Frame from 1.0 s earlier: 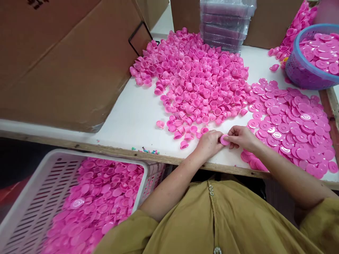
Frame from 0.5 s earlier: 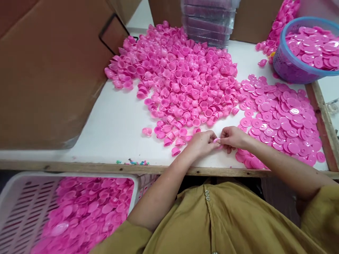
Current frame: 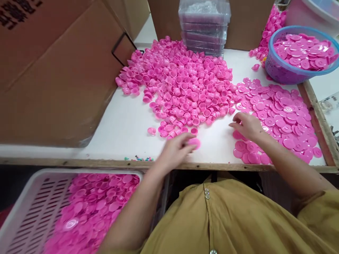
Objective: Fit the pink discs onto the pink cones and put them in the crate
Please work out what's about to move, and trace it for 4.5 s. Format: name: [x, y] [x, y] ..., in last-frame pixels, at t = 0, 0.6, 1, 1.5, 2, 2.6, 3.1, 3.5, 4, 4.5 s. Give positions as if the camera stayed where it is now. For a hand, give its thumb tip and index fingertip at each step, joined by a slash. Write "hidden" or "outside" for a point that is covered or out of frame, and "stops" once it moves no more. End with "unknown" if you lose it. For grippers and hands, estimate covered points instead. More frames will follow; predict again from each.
pink disc: hidden hidden [230, 127] [212, 142] [209, 140] [206, 144] hidden hidden hidden hidden
pink cone: hidden hidden hidden hidden hidden hidden hidden [173, 140] [208, 141] hidden
pink disc: hidden hidden hidden hidden hidden hidden hidden [241, 125] [234, 124] [210, 142]
left hand: [193, 148]/[193, 144] [199, 128]/[192, 131] [199, 138]/[200, 137] [214, 145]/[211, 144] [212, 145]/[209, 144] [206, 147]/[207, 143] [162, 156]/[156, 161] [176, 142]/[171, 138] [208, 144]/[211, 139] [212, 143]/[210, 142]
right hand: [229, 127]/[232, 126] [238, 120]/[237, 123] [230, 124]/[229, 127] [210, 142]/[216, 140] [206, 143]/[212, 138] [215, 135]/[220, 134] [235, 130]/[237, 124] [238, 127]/[239, 125] [233, 123]/[236, 125] [207, 142]/[212, 140]

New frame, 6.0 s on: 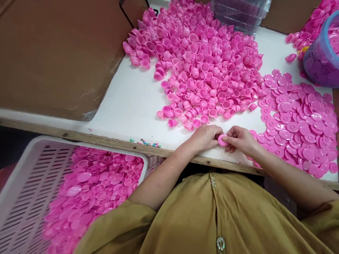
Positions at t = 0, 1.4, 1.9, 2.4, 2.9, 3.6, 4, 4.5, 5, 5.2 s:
pink disc: [253, 134] [251, 134] [245, 135] [242, 131] [244, 130] [226, 134] [226, 133] [226, 131] [114, 153] hidden
left hand: [224, 141]/[220, 140] [114, 168]/[104, 167] [207, 124]/[203, 120] [224, 137]/[226, 133] [227, 131]/[230, 128] [227, 135]/[225, 134] [226, 142]/[224, 136] [229, 138]/[226, 133] [125, 152]/[116, 150] [126, 149]/[119, 147]
right hand: [218, 138]/[228, 137] [251, 135]/[256, 132] [241, 136]/[239, 136] [240, 130]/[239, 130] [241, 128]/[242, 127] [222, 133]/[229, 132] [221, 133]/[230, 131] [219, 133]/[229, 132] [272, 86]/[267, 77] [268, 92]/[261, 87]

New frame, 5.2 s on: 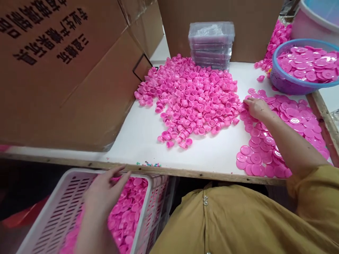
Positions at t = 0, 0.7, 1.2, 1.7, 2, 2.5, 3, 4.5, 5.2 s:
pink cone: hidden [204, 135] [209, 146] hidden hidden hidden hidden hidden hidden
pink disc: hidden [246, 129] [230, 143] [212, 152] [210, 153] [209, 151] [149, 171] hidden hidden
pink disc: hidden hidden hidden hidden hidden hidden [234, 141] [228, 144] [217, 152]
left hand: [133, 172]/[129, 171] [206, 139]/[206, 133] [211, 150]/[211, 144] [214, 154]/[211, 153] [211, 158]/[210, 155] [211, 156]/[208, 153] [156, 173]/[154, 169] [217, 149]/[217, 147] [218, 153]/[216, 151]
right hand: [248, 107]/[242, 104] [246, 128]/[244, 130] [228, 143]/[231, 144] [209, 152]/[213, 149] [208, 153]/[213, 148] [208, 153]/[212, 149] [233, 129]/[241, 130] [227, 141]/[231, 143] [212, 151]/[220, 149]

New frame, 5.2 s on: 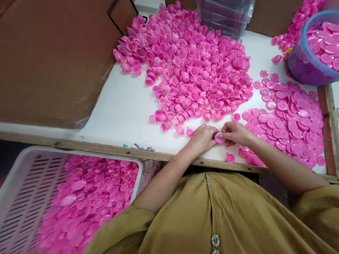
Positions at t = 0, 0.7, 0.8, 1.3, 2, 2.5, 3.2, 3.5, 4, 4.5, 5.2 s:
pink disc: [219, 138] [219, 135] [221, 136] [219, 134] [204, 138] hidden hidden hidden hidden hidden hidden
pink cone: [237, 117] [237, 117] [237, 117] [237, 117] [230, 131] [226, 139] hidden hidden hidden hidden hidden
pink disc: hidden hidden [240, 135] [240, 135] [240, 135] [234, 137] [225, 138] [223, 138] [221, 136] [222, 133] hidden
left hand: [221, 139]/[218, 138] [222, 140]/[217, 136] [221, 138]/[217, 135] [223, 139]/[217, 136] [206, 142]/[199, 139] [103, 162]/[96, 166] [225, 139]/[223, 136] [223, 144]/[222, 137] [221, 142]/[220, 137] [224, 139]/[221, 136] [217, 156]/[212, 150]
right hand: [215, 138]/[223, 136] [219, 134]/[225, 131] [229, 126]/[230, 124] [220, 138]/[227, 134] [242, 120]/[238, 121] [225, 131]/[223, 129] [220, 136]/[227, 133] [220, 135]/[227, 134] [217, 136]/[225, 134] [221, 132]/[227, 131] [244, 116]/[244, 114]

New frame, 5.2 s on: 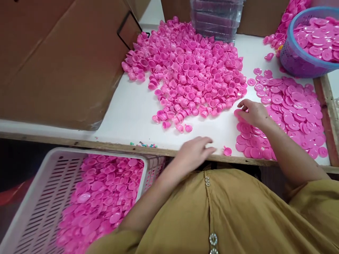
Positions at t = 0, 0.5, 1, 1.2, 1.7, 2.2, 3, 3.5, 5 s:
pink cone: [227, 151] [218, 132] hidden hidden hidden hidden hidden hidden hidden
pink disc: [238, 113] [236, 113] [212, 132] [213, 134] [212, 132] [110, 164] hidden hidden hidden
pink disc: hidden hidden hidden hidden hidden [245, 115] [216, 130] [214, 134] hidden
left hand: [212, 147]/[208, 144] [219, 137]/[223, 130] [215, 135]/[210, 135] [214, 136]/[211, 134] [215, 137]/[213, 133] [119, 161]/[113, 156] [215, 136]/[215, 133] [216, 139]/[212, 134] [109, 172]/[104, 172]
right hand: [239, 111]/[239, 109] [234, 112]/[238, 112] [209, 132]/[216, 130] [209, 135]/[215, 130] [207, 134]/[215, 129] [241, 119]/[244, 117] [214, 131]/[219, 130] [209, 134]/[215, 129] [232, 125]/[233, 125]

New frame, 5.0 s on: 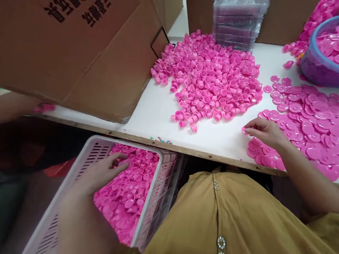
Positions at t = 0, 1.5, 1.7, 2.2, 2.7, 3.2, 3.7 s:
pink disc: [246, 130] [217, 135] [216, 136] [216, 134] hidden hidden hidden
pink disc: hidden [246, 128] [246, 128] [246, 128] [243, 129] [241, 130] [238, 132]
left hand: [133, 159]/[129, 158] [219, 138]/[215, 138] [218, 139]/[215, 137] [218, 139]/[216, 134] [139, 153]/[134, 151] [213, 140]/[215, 130] [217, 139]/[220, 136]
right hand: [245, 129]/[246, 129] [213, 134]/[221, 134] [213, 135]/[220, 134] [213, 136]/[219, 133] [232, 117]/[229, 116] [233, 131]/[231, 130] [238, 132]/[238, 132]

